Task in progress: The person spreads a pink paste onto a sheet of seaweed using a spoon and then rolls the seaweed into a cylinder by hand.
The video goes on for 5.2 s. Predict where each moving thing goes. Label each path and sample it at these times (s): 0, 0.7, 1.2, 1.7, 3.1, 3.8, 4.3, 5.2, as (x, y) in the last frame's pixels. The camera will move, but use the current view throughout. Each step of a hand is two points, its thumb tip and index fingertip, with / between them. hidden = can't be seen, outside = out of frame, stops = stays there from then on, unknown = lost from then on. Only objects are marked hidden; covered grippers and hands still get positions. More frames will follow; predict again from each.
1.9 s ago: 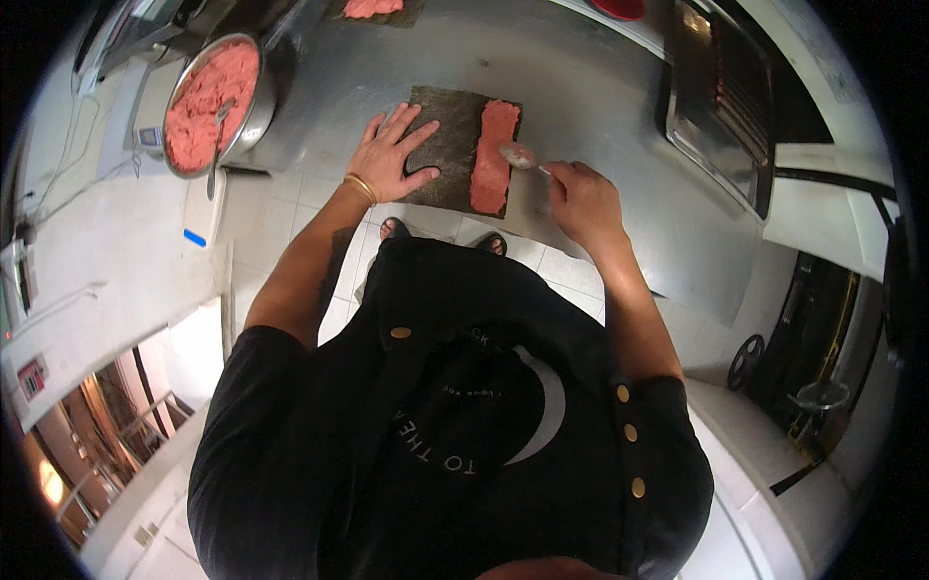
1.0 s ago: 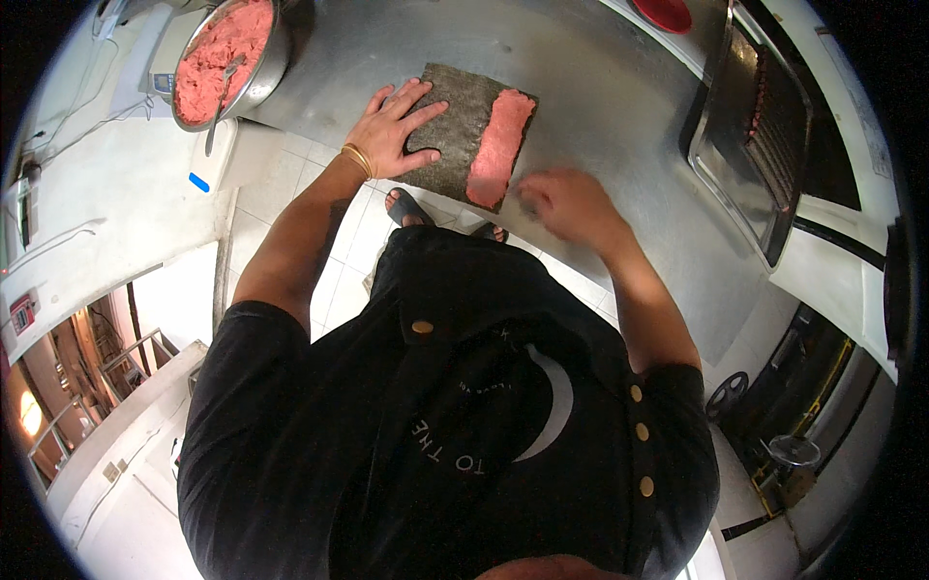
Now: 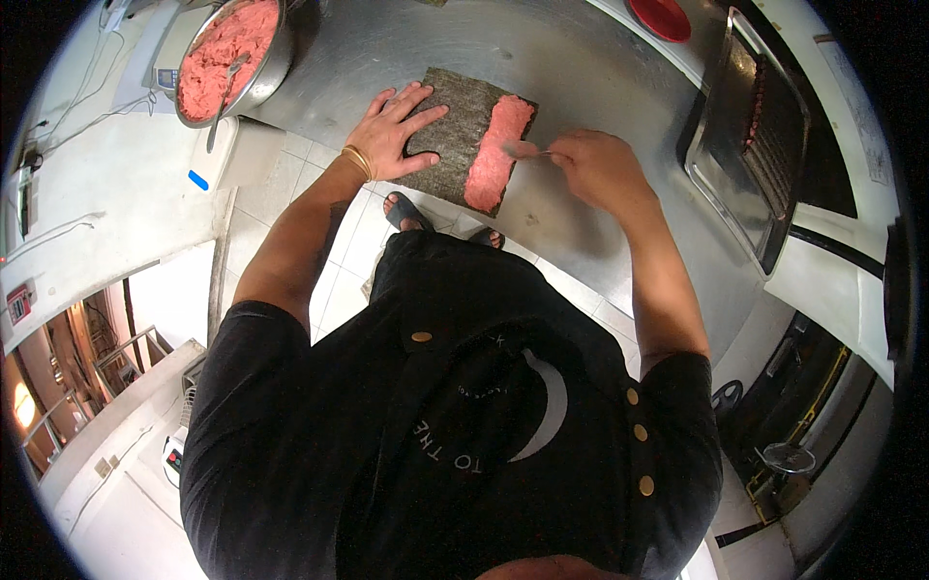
metal spoon: (531, 151) (507, 167) (541, 106) (523, 111) (574, 71) (492, 226) (484, 225) (460, 222)
right hand: (555, 155)/(550, 149) (538, 177)/(532, 171) (560, 125)/(554, 116) (553, 123)/(544, 116) (591, 101)/(587, 91) (526, 234)/(521, 220) (516, 240)/(519, 227) (501, 246)/(503, 232)

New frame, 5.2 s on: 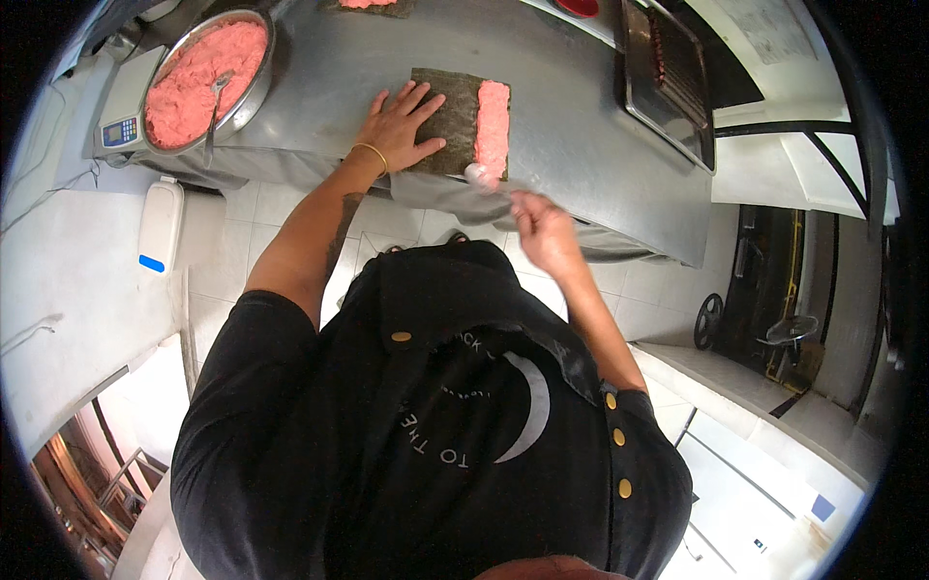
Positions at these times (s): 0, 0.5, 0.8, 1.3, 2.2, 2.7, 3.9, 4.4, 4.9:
metal spoon: (491, 184) (551, 111) (589, 81) (612, 21) (652, 44) stops
seaweed sheet with pink paste: (457, 123) (457, 123) (457, 123) (457, 123) (457, 126) (436, 98) (511, 156) stops
left hand: (439, 140)/(438, 96) (426, 145)/(428, 105) (427, 162)/(413, 131) (423, 178)/(391, 163) (455, 159)/(449, 157) (393, 117)/(392, 108) (473, 131)/(474, 130) (478, 157)/(474, 109) (482, 201)/(514, 138)
right hand: (519, 206)/(515, 195) (531, 135)/(522, 130) (525, 111)/(515, 107) (565, 44)/(558, 46) (462, 76)/(436, 48) (470, 76)/(458, 77) (559, 166)/(559, 180) (552, 188)/(577, 164) (517, 213)/(547, 158)

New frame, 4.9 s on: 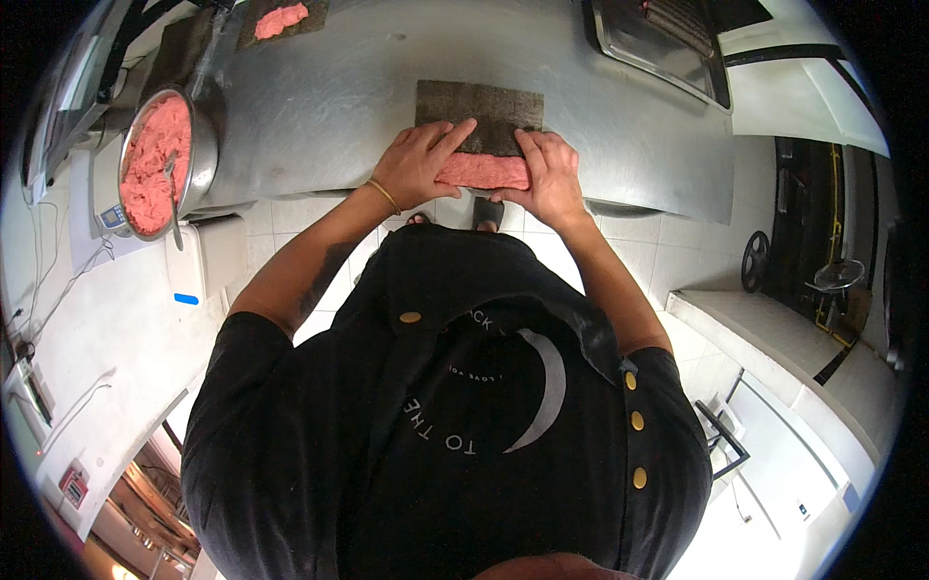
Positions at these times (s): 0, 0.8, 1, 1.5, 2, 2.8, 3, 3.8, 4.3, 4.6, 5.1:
left hand: (456, 193)/(471, 121) (478, 159)/(468, 105) (480, 156)/(468, 103) (479, 147)/(467, 100) (460, 203)/(473, 169) (468, 189)/(483, 149) (471, 187)/(484, 147) (436, 214)/(439, 174) (463, 200)/(470, 155) (468, 200)/(476, 156) (419, 197)/(421, 152)
right hand: (499, 197)/(518, 132) (503, 171)/(523, 112) (504, 171)/(525, 114) (471, 203)/(487, 159) (471, 195)/(488, 151) (477, 193)/(493, 148) (480, 190)/(499, 147) (515, 215)/(535, 175) (482, 198)/(493, 155) (482, 198)/(489, 153) (525, 201)/(545, 162)

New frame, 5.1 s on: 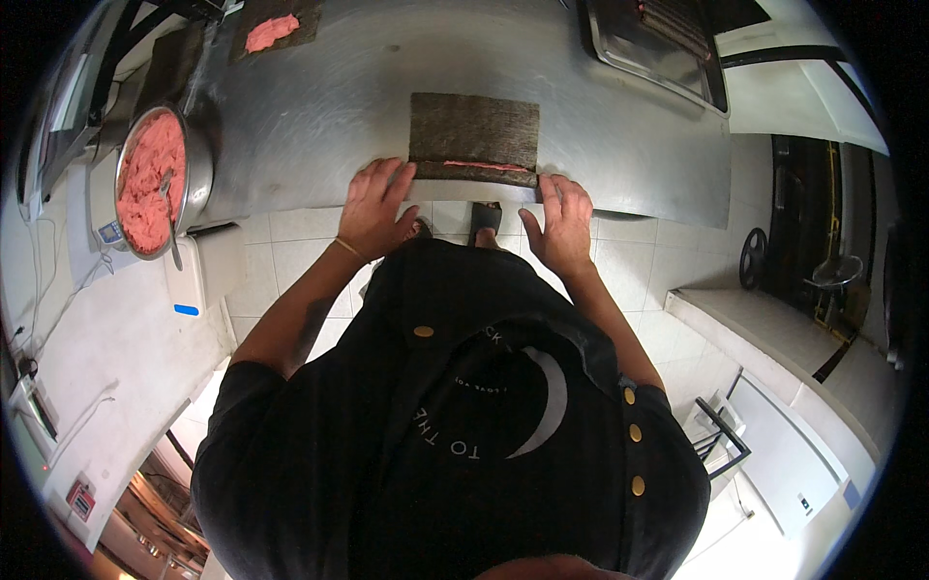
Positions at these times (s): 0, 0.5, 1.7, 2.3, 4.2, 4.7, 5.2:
left hand: (416, 210)/(417, 165) (442, 217)/(447, 180) (455, 154)/(466, 138) (462, 169)/(467, 143) (456, 171)/(456, 148) (459, 161)/(465, 142) (462, 166)/(466, 139)
right hand: (522, 212)/(541, 173) (502, 218)/(509, 180) (489, 179)/(492, 144) (482, 174)/(484, 142) (488, 175)/(490, 147) (484, 165)/(486, 140) (482, 168)/(483, 140)

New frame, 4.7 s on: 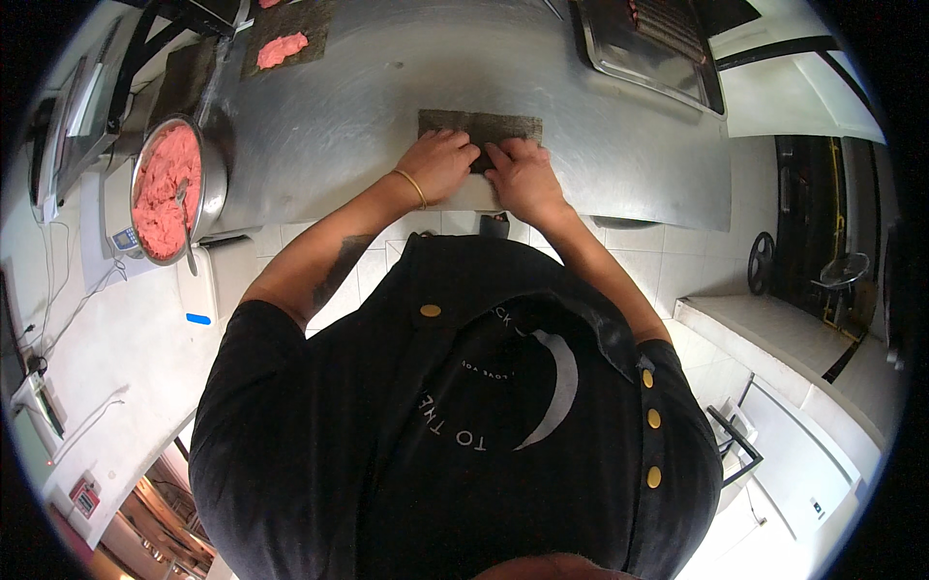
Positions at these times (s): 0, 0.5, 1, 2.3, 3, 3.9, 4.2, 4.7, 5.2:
seaweed sheet with pink paste: (480, 144) (481, 143) (480, 146) (480, 144) (481, 141) (482, 135) (484, 135) (466, 88) (450, 92)
left hand: (464, 172)/(469, 154) (467, 178)/(470, 151) (448, 179)/(451, 157) (466, 169)/(463, 159) (469, 175)/(477, 151) (476, 172)/(479, 131) (473, 159)/(476, 130) (463, 115)/(459, 89) (436, 130)/(413, 92)
right hand: (488, 176)/(490, 152) (487, 179)/(487, 152) (509, 182)/(509, 161) (487, 175)/(486, 153) (495, 182)/(488, 152) (485, 163)/(491, 121) (495, 161)/(496, 131) (483, 111)/(477, 79) outside

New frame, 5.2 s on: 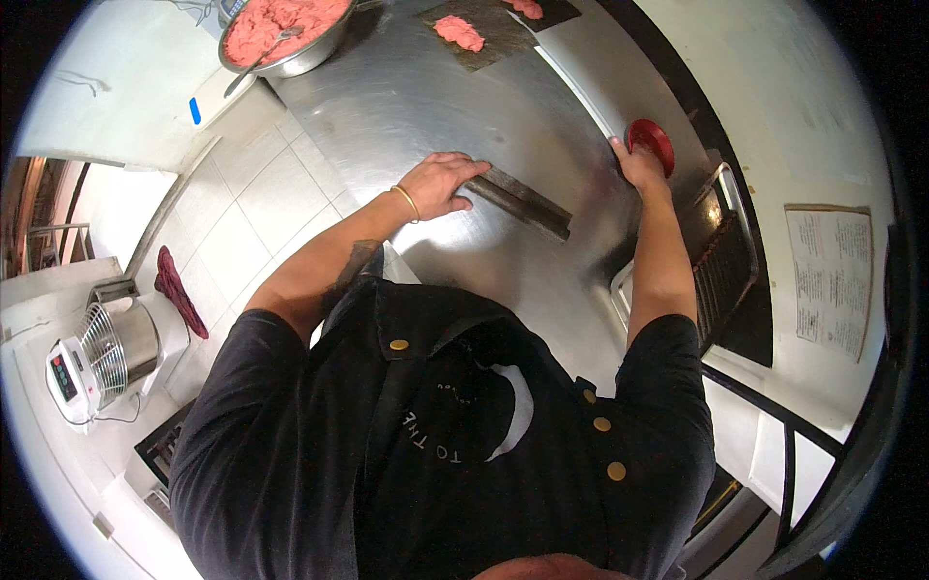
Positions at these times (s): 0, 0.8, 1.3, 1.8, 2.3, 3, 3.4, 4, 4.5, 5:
seaweed sheet with pink paste: (508, 194) (506, 192) (510, 198) (519, 206) (518, 193) (524, 190) (484, 244) (488, 277) (506, 305) (472, 271)
left hand: (468, 205)/(488, 166) (465, 209)/(473, 173) (462, 207)/(470, 171) (494, 218)/(501, 189) (508, 198)/(506, 183) (506, 190)/(515, 180) (469, 240)/(481, 229) (476, 276)/(487, 264) (477, 289)/(497, 279) (449, 262)/(465, 253)
right hand: (615, 136)/(638, 140) (464, 186)/(483, 176) (462, 197)/(484, 183) (523, 232)/(544, 213) (519, 216)/(528, 193) (524, 205)/(531, 189) (486, 259)/(496, 245) (495, 292)/(503, 278) (515, 333)/(530, 321) (479, 297)/(494, 284)

